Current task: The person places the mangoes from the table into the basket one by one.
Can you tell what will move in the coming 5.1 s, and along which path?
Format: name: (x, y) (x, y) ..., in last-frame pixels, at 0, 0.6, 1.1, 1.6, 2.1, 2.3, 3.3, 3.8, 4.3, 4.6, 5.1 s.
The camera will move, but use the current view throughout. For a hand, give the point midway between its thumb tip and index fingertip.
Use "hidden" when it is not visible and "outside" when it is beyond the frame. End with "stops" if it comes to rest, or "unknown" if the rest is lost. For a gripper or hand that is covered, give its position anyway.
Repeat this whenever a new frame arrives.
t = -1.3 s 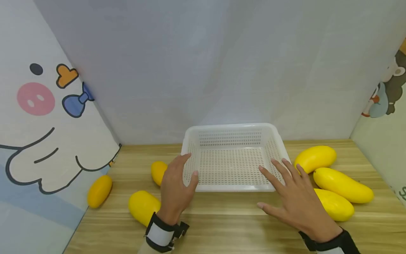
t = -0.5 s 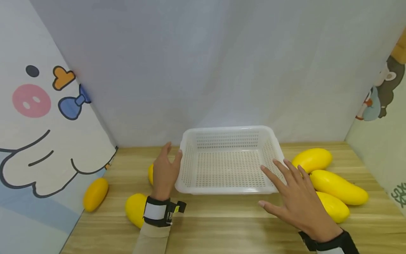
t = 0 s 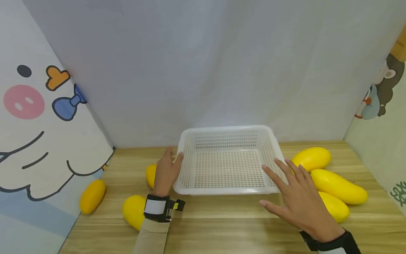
yellow mango: (327, 206) (327, 206) (327, 206) (327, 206) (327, 206) (327, 206) (327, 206) (327, 206) (327, 206) (304, 198) (304, 197)
right hand: (258, 182) (258, 181) (260, 181) (273, 174) (291, 173) (293, 174) (294, 183) (291, 188) (289, 190) stops

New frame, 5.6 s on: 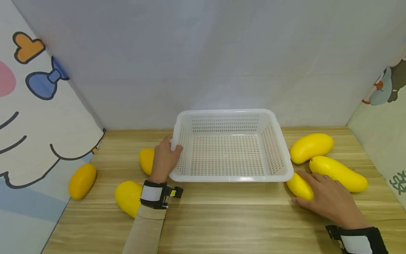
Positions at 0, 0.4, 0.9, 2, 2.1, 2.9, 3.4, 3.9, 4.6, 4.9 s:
yellow mango: (306, 189) (306, 189) (306, 189) (319, 185) (319, 185) (319, 184) (312, 185) (308, 184) (296, 177) (291, 176)
right hand: (287, 182) (287, 182) (287, 182) (300, 177) (300, 177) (299, 175) (292, 177) (288, 176) (277, 169) (272, 169)

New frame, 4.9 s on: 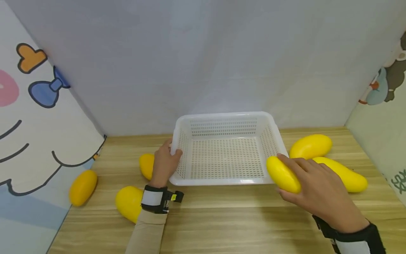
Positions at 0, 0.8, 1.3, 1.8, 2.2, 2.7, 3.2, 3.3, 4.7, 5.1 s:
yellow mango: (289, 177) (280, 167) (270, 154) (252, 143) (242, 137) (230, 133) (220, 132) (219, 131) (203, 139) (201, 141)
right hand: (271, 171) (262, 161) (254, 150) (237, 142) (228, 136) (216, 132) (208, 131) (206, 131) (193, 138) (192, 140)

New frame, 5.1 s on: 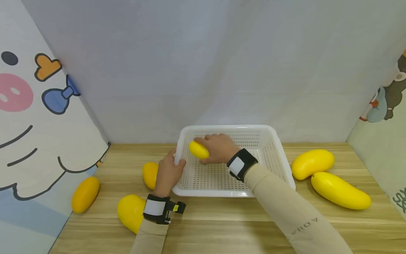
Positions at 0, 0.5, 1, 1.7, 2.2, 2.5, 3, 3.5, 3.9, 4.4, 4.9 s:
right hand: (195, 149) (194, 152) (195, 151) (196, 151) (196, 151) (196, 151) (196, 152) (193, 149) (192, 146) (189, 143) (192, 143)

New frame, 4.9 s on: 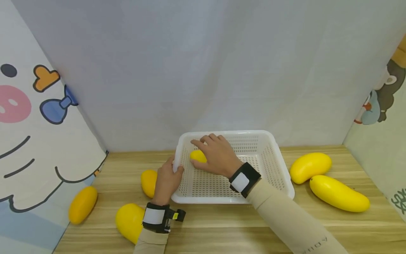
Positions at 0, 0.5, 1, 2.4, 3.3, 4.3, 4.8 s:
right hand: (190, 148) (196, 151) (203, 145) (245, 144) (274, 161) (289, 163) (309, 160)

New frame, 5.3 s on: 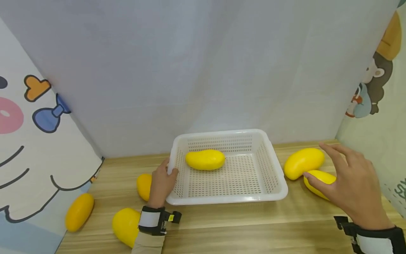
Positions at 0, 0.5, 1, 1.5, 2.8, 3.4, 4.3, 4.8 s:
long yellow mango: (331, 187) (331, 187) (331, 187) (331, 187) (326, 184) (327, 185) (331, 180) (334, 177)
right hand: (304, 160) (307, 162) (310, 162) (309, 168) (307, 178) (307, 178) (312, 174) (314, 172)

